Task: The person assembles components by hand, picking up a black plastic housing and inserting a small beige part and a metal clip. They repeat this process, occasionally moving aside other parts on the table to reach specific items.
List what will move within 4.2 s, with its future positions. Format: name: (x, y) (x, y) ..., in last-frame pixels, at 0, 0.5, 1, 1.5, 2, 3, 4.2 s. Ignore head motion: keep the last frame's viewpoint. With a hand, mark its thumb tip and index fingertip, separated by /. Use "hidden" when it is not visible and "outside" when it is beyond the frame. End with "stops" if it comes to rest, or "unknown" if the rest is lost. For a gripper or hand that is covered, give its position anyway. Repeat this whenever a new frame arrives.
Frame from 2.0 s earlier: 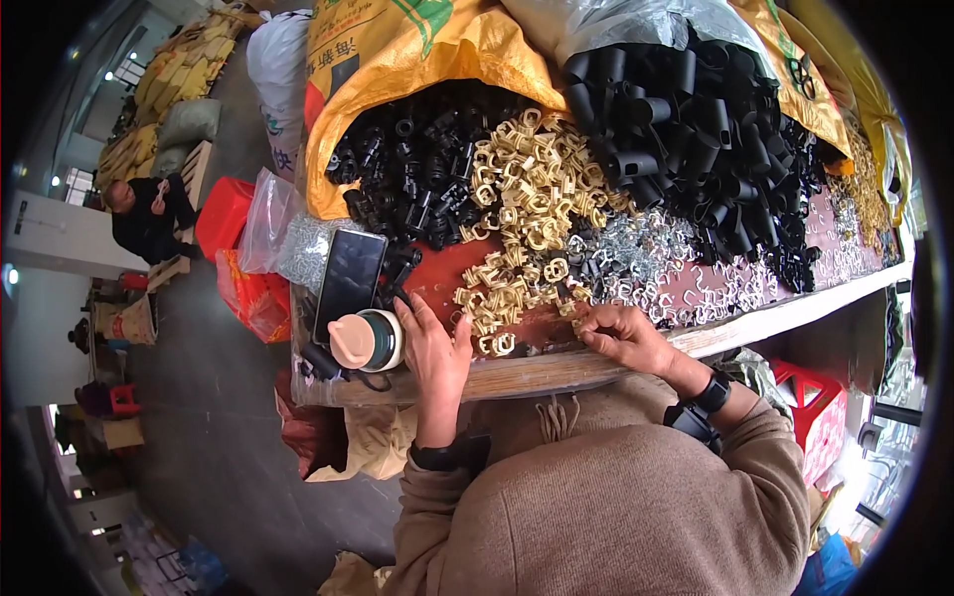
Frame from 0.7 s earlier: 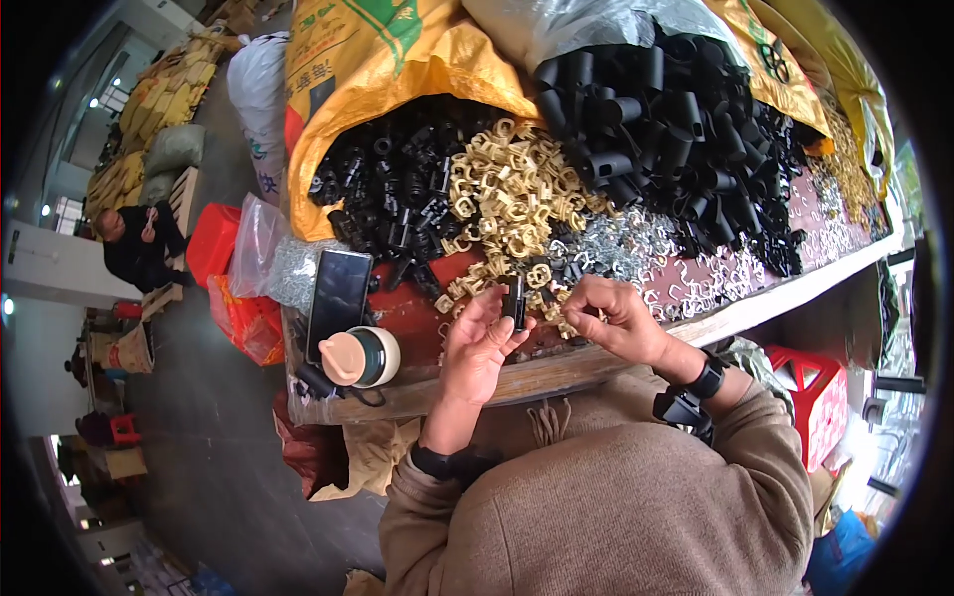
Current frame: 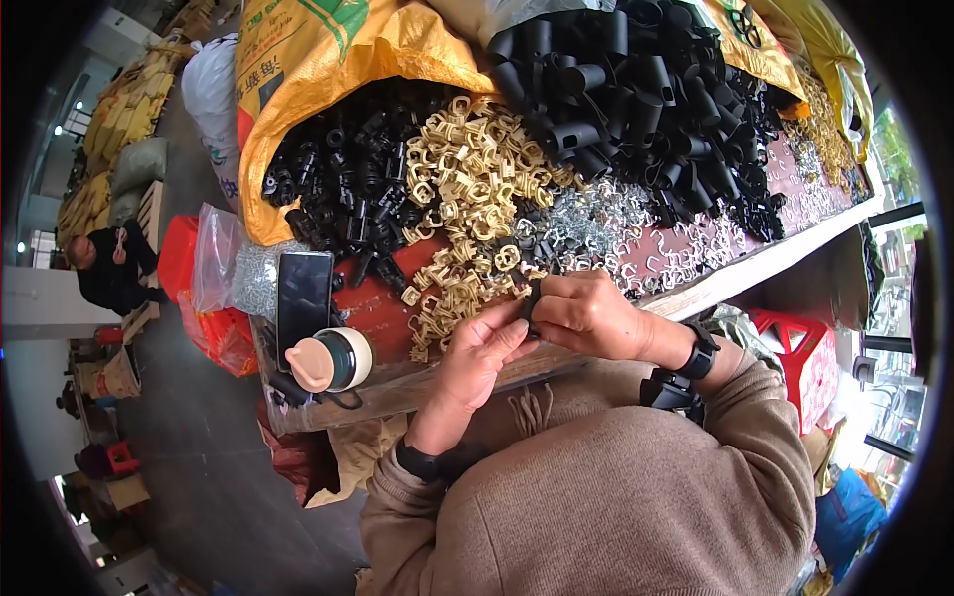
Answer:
black plastic housing: (531, 304) (527, 305) (502, 295) (536, 292) (536, 296) (545, 298) (543, 307)
small metal clip: hidden hidden hidden (585, 274) (552, 300) hidden hidden
left hand: (518, 322)/(531, 302) (517, 323)/(526, 306) (494, 310)/(500, 298) (523, 311)/(532, 292) (520, 312)/(527, 293) (535, 315)/(546, 298) (538, 329)/(545, 298)
right hand: (545, 331)/(552, 320) (585, 297)/(585, 282) (643, 226)/(643, 220) (597, 275)/(584, 264) (565, 311)/(558, 304) (565, 319)/(565, 312) (554, 336)/(556, 299)

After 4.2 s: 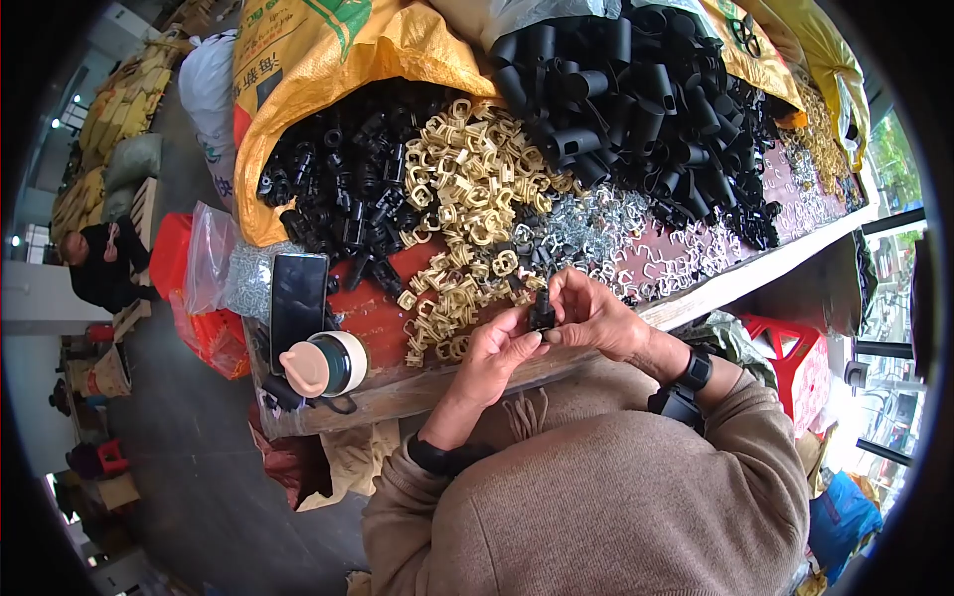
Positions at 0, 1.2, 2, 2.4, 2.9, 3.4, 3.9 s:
black plastic housing: (541, 313) (539, 313) (548, 301) (553, 288) (601, 273) (573, 288) (583, 276)
small beige plastic part: hidden hidden hidden hidden hidden (620, 267) (596, 289)
left hand: (536, 335)/(543, 304) (529, 329)/(538, 309) (529, 305)/(539, 294) (535, 297)/(544, 285) (592, 283)/(609, 272) (559, 292)/(572, 274) (571, 293)/(582, 275)
right hand: (552, 342)/(554, 305) (553, 337)/(557, 319) (571, 302)/(579, 296) (571, 299)/(575, 304) (612, 264)/(611, 266) (636, 252)/(619, 264) (609, 270)/(607, 288)

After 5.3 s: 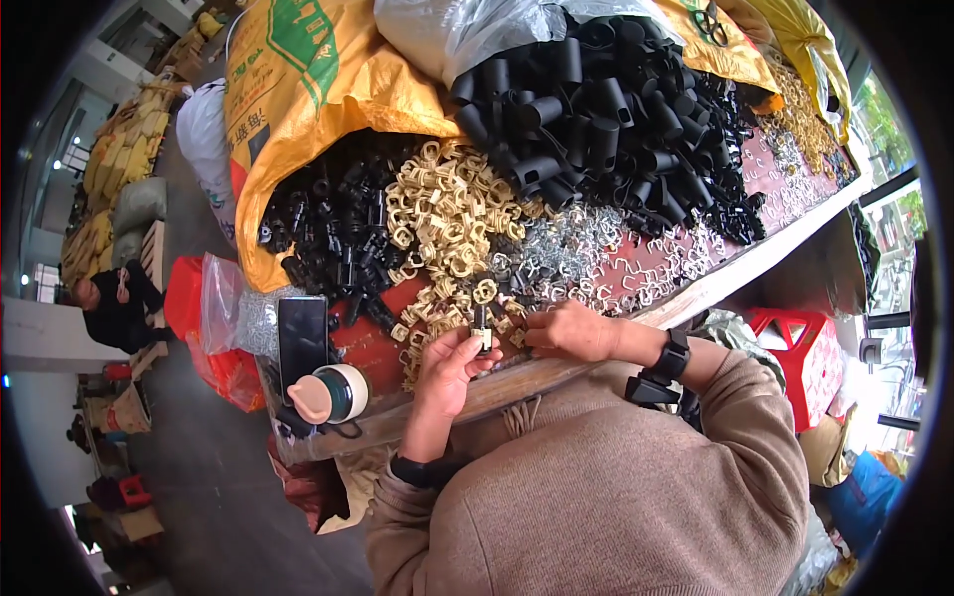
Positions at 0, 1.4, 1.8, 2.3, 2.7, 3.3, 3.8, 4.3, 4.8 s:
black plastic housing: (481, 320) (521, 290) (481, 245) (495, 298) (512, 322) (516, 324) (524, 332) (529, 328) hidden
small beige plastic part: (481, 338) (523, 297) (485, 254) (489, 303) (504, 326) (511, 331) (517, 335) (519, 328) hidden
black plastic tube sleeve: hidden hidden (521, 191) (536, 294) (549, 316) (544, 321) (550, 329) stops
left hand: (475, 339)/(486, 332) (518, 299)/(528, 293) (478, 252)/(484, 242) (486, 304)/(491, 287) (499, 323)/(509, 310) (503, 327)/(509, 316) (511, 333)/(517, 322) (525, 330)/(526, 317) (520, 322)/(511, 291)
right hand: (541, 352)/(535, 341) (551, 245)/(550, 224) (537, 208)/(523, 167) (544, 314)/(532, 270) (552, 332)/(537, 295) (558, 337)/(527, 303) (567, 344)/(541, 311) (564, 341)/(539, 317) (562, 362)/(527, 294)

